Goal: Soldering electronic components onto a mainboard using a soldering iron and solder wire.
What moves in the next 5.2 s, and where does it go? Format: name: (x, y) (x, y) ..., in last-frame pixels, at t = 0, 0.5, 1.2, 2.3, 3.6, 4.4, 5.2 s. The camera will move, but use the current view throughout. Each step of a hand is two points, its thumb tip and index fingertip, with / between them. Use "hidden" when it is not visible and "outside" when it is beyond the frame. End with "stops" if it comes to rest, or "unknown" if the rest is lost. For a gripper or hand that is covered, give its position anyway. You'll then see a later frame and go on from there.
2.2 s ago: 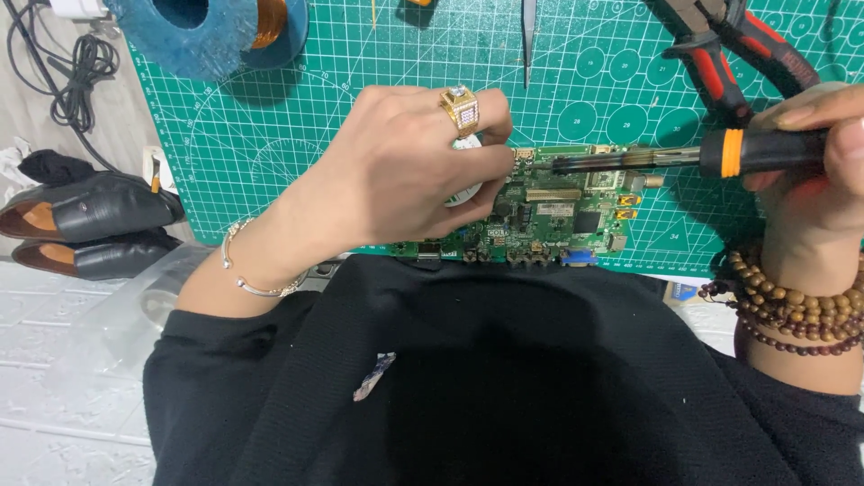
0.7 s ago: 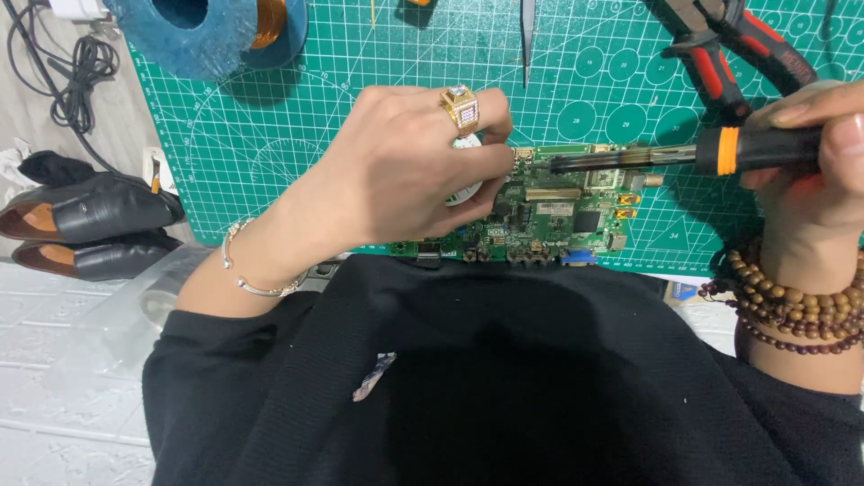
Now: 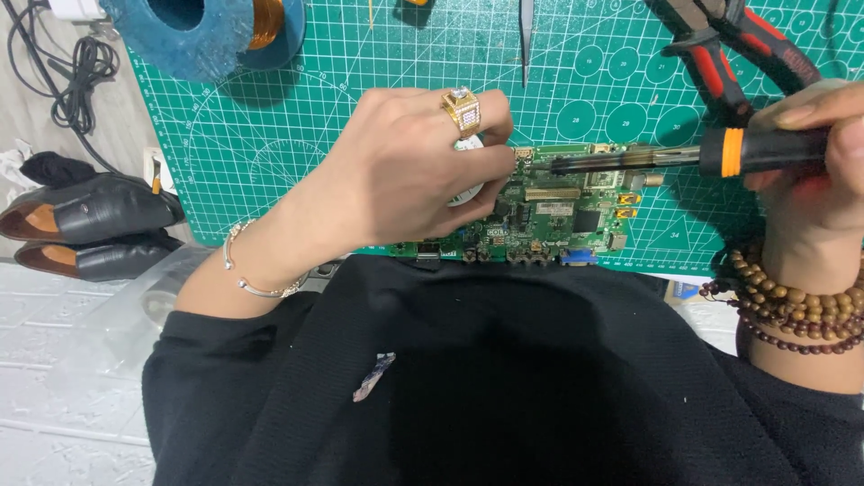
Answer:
right hand: (845, 124)/(792, 118) (842, 123)/(789, 117) (851, 122)/(789, 117) (841, 129)/(792, 120) (860, 138)/(796, 125) (828, 134)/(777, 127) (824, 139)/(774, 131)

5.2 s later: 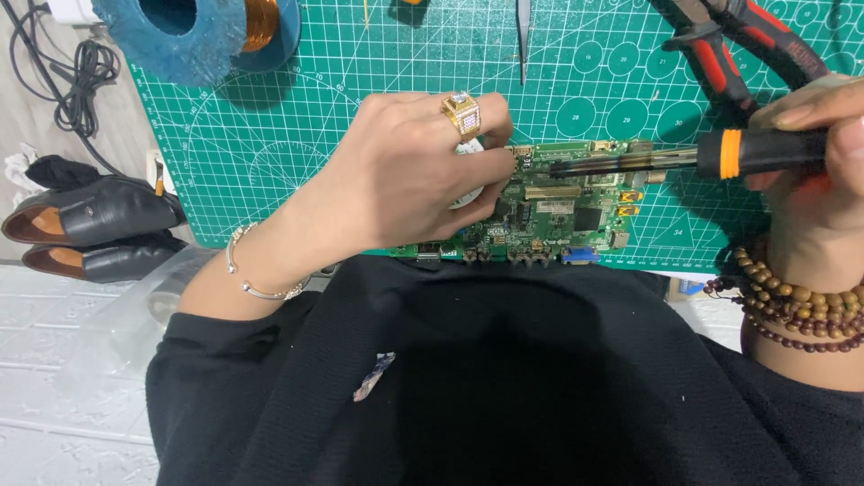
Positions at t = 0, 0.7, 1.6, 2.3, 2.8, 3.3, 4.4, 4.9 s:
black and orange soldering iron: (734, 153) (731, 153) (735, 154) (731, 154) (745, 155) (737, 154) outside outside
small white solder wire spool: (468, 173) (466, 173) (466, 174) (466, 173) (465, 175) (467, 181) (449, 186) (448, 189)
left hand: (494, 170)/(490, 169) (496, 167)/(490, 168) (496, 169)/(490, 172) (493, 168)/(488, 171) (493, 168)/(487, 174) (492, 178)/(484, 180) (481, 191)/(469, 187) (479, 191)/(466, 188)
right hand: (843, 128)/(790, 120) (840, 123)/(785, 119) (844, 125)/(787, 119) (844, 130)/(785, 121) (857, 126)/(792, 119) (844, 132)/(804, 125) outside outside

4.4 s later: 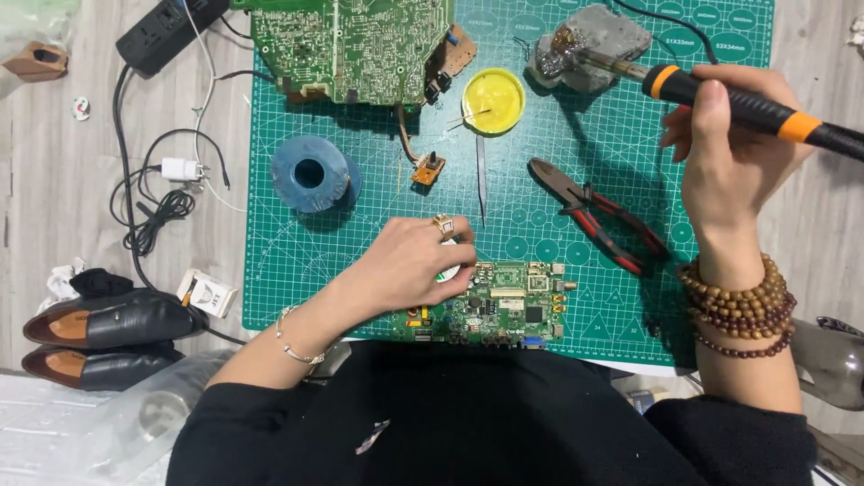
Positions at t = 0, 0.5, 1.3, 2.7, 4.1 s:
black and orange soldering iron: (702, 94) (701, 91) (632, 255) (611, 256) (609, 259)
right hand: (705, 83)/(705, 72) (705, 79)/(704, 68) (691, 235)/(659, 237) (662, 230)/(633, 233) (662, 234)/(635, 234)

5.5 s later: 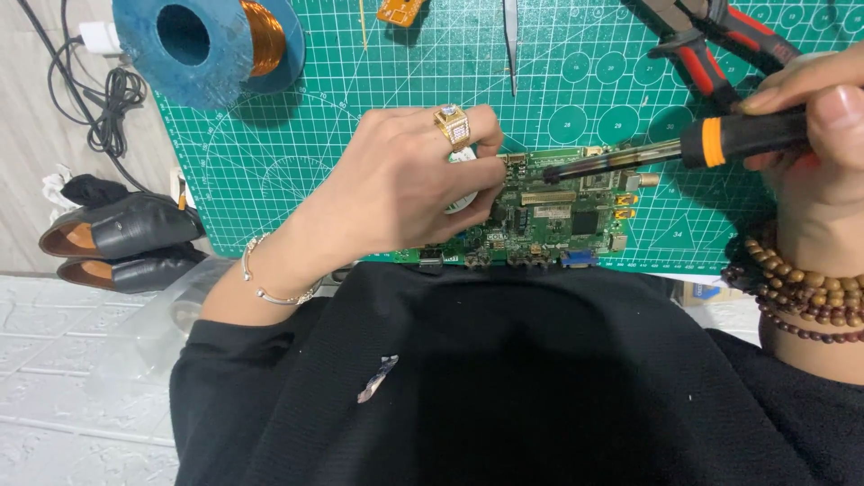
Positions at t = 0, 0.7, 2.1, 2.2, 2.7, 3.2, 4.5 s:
right hand: (836, 87)/(768, 96) (826, 93)/(762, 98) (823, 95)/(758, 99) (824, 99)/(761, 100) (817, 99)/(759, 101) (825, 97)/(763, 102) (811, 99)/(759, 103)

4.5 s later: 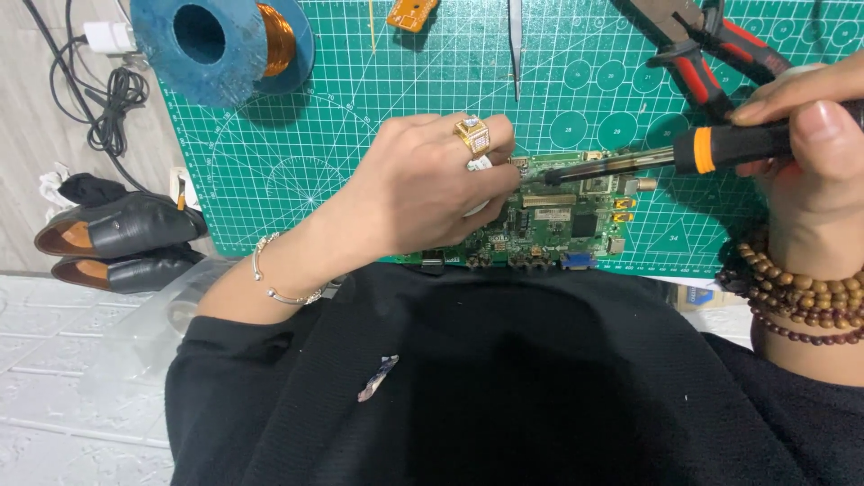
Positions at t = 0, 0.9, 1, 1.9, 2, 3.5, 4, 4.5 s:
black and orange soldering iron: (710, 149) (743, 150) (746, 152) (774, 139) (771, 143) outside outside outside
small white solder wire spool: (477, 184) (465, 176) (463, 174) (464, 168) (464, 168) (405, 151) (399, 133) (426, 124)
green mainboard with blue VGA port: (520, 213) (520, 213) (520, 213) (520, 213) (520, 213) (490, 179) (493, 179) (492, 168)
left hand: (498, 178)/(500, 179) (501, 152)/(485, 163) (499, 152)/(477, 161) (494, 159)/(478, 157) (499, 166)/(477, 158) (441, 176)/(423, 177) (431, 161)/(424, 173) (468, 161)/(430, 156)
right hand: (809, 105)/(758, 108) (855, 107)/(795, 115) (862, 110)/(798, 118) (822, 104)/(778, 110) (823, 111)/(777, 113) outside outside outside

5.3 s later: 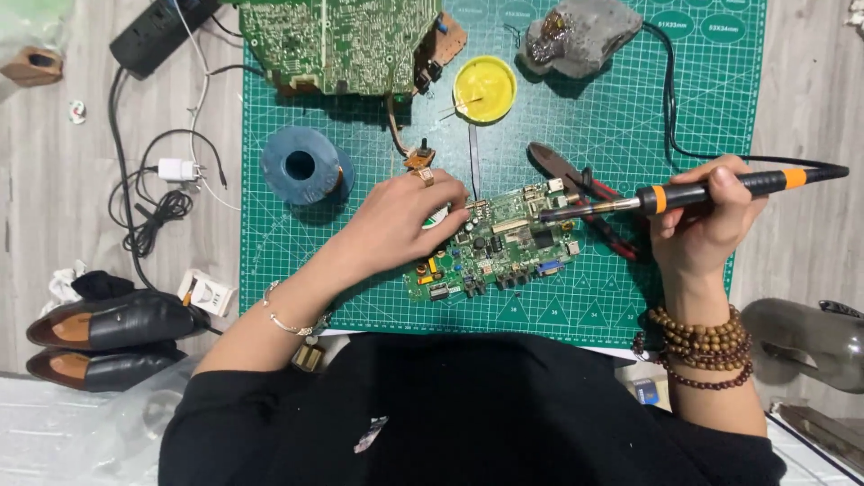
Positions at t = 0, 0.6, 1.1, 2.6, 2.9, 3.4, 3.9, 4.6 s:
black and orange soldering iron: (679, 196) (681, 168) (676, 175) (641, 238) (642, 237) (645, 237) (643, 235) (637, 237)
small white solder wire spool: (435, 216) (433, 216) (429, 249) (447, 264) stops
green mainboard with blue VGA port: (491, 243) (497, 252) (499, 256) (491, 269) stops
left hand: (460, 216)/(454, 209) (469, 211)/(465, 202) (452, 251)/(459, 236) (457, 262)/(456, 256) stops
right hand: (725, 173)/(691, 188) (735, 148)/(697, 158) (728, 156)/(699, 165) (695, 214)/(676, 219) (697, 214)/(667, 222) (703, 215)/(674, 223) (700, 214)/(673, 221) (690, 213)/(665, 220)

